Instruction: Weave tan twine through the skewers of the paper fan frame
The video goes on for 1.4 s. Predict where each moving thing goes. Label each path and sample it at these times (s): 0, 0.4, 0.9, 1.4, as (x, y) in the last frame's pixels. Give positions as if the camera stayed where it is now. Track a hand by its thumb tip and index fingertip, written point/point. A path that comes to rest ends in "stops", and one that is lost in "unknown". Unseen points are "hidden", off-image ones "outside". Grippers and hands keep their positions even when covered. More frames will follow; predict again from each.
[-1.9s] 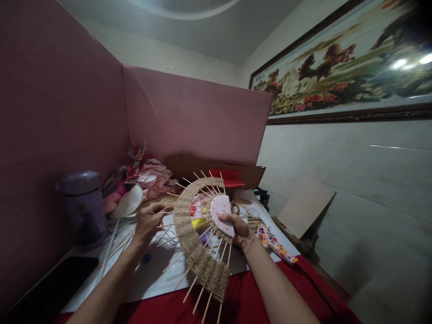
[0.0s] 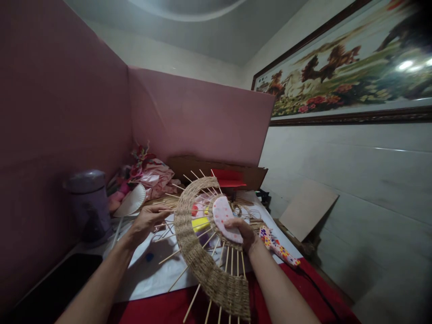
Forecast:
twine-woven skewer fan frame: (207, 236) (204, 238) (203, 245) (202, 247)
left hand: (172, 212)/(173, 214) (175, 212)/(172, 213) (166, 206)/(163, 208) (169, 208)/(161, 211)
right hand: (224, 227)/(215, 223) (224, 230)/(214, 223) (223, 234)/(213, 228) (224, 238)/(213, 231)

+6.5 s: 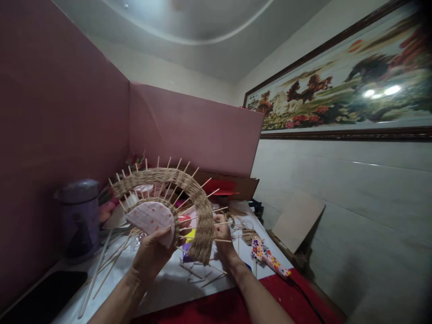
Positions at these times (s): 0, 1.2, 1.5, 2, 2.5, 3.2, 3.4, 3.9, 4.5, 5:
twine-woven skewer fan frame: (167, 203) (170, 205) (168, 206) (169, 207) (171, 208) (165, 204) (163, 201) (160, 199) (159, 198) (153, 193)
left hand: (173, 229)/(178, 221) (168, 229)/(171, 218) (168, 229)/(171, 221) (168, 230)/(173, 221) (169, 230)/(173, 222) (167, 227)/(169, 220) (165, 227)/(169, 220) (167, 224)/(170, 219) (166, 222)/(170, 218) (163, 218)/(170, 214)

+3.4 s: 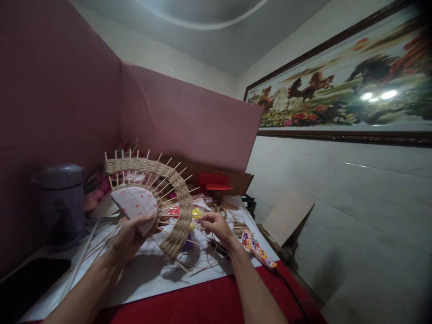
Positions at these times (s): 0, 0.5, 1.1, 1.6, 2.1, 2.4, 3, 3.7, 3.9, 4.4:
twine-woven skewer fan frame: (153, 192) (150, 189) (149, 188) (142, 182) (148, 187) (145, 186) (149, 188) (166, 198) (165, 199) (167, 202)
left hand: (154, 217)/(158, 211) (156, 215)/(160, 210) (155, 213)/(160, 209) (152, 208)/(160, 205) (155, 211)/(162, 205) (154, 210)/(159, 205) (163, 213)/(167, 208) (171, 215)/(174, 211) stops
right hand: (199, 220)/(198, 223) (199, 220)/(195, 223) (198, 221)/(195, 223) (201, 221)/(195, 221) (193, 225)/(192, 225) (190, 228)/(190, 236) (197, 237)/(192, 243) (208, 263)/(200, 266) (209, 263)/(201, 265) (207, 262)/(200, 260)

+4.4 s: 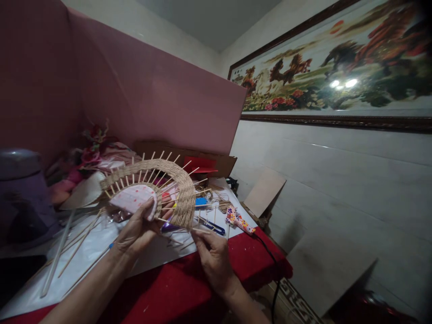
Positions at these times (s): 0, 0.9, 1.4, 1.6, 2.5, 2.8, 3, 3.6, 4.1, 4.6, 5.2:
twine-woven skewer fan frame: (151, 187) (156, 193) (161, 192) (159, 190) (168, 196) (168, 196) (168, 196) (172, 197) (175, 206) (176, 209) (176, 210)
left hand: (156, 202)/(160, 196) (162, 206)/(165, 200) (164, 207)/(170, 203) (163, 207)/(170, 202) (165, 209)/(169, 205) (165, 209)/(169, 205) (166, 209)/(169, 205) (168, 211)/(172, 208) (169, 211)/(173, 210) (178, 264)/(172, 234) (185, 265)/(185, 245)
right hand: (195, 236)/(188, 236) (205, 227)/(202, 228) (212, 222)/(208, 223) (213, 218)/(212, 222) (204, 221)/(206, 226) (201, 223)/(203, 224) (207, 216)/(208, 219) (208, 218)/(212, 217) (204, 215)/(207, 219) (202, 219)/(206, 221) (201, 219)/(205, 222)

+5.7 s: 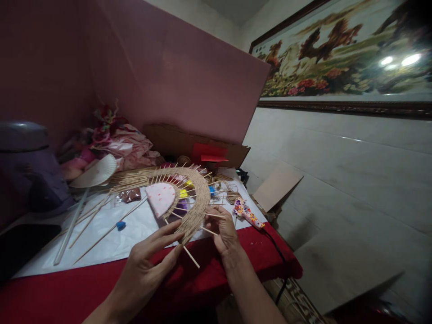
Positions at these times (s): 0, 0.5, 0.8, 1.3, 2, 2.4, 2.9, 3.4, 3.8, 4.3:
left hand: (181, 252)/(183, 234) (168, 236)/(163, 220) (177, 228)/(178, 225) (186, 231)/(182, 216) (184, 232)/(181, 216) (183, 226)/(178, 212) (184, 232)/(179, 215) (180, 236)/(177, 220) (180, 237)/(177, 220) (179, 244)/(179, 227)
right hand: (205, 208)/(209, 210) (205, 208)/(209, 210) (204, 209)/(207, 212) (202, 212)/(202, 216) (199, 214)/(203, 218) (198, 215)/(203, 220) (200, 212)/(204, 211) stops

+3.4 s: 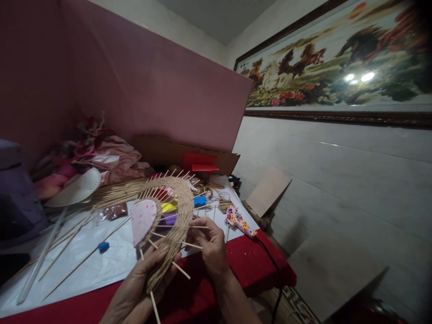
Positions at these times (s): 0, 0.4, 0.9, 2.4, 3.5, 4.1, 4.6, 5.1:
left hand: (170, 254)/(167, 236) (170, 255)/(167, 236) (168, 264)/(169, 244) (182, 238)/(178, 243) (177, 239)/(174, 241) (176, 242)/(178, 241) stops
right hand: (191, 227)/(192, 227) (193, 227)/(192, 230) (191, 226)/(194, 226) (182, 234)/(183, 236) (182, 240)/(181, 237) (201, 235)/(197, 232) (237, 229)/(239, 216) (238, 223)/(236, 215)

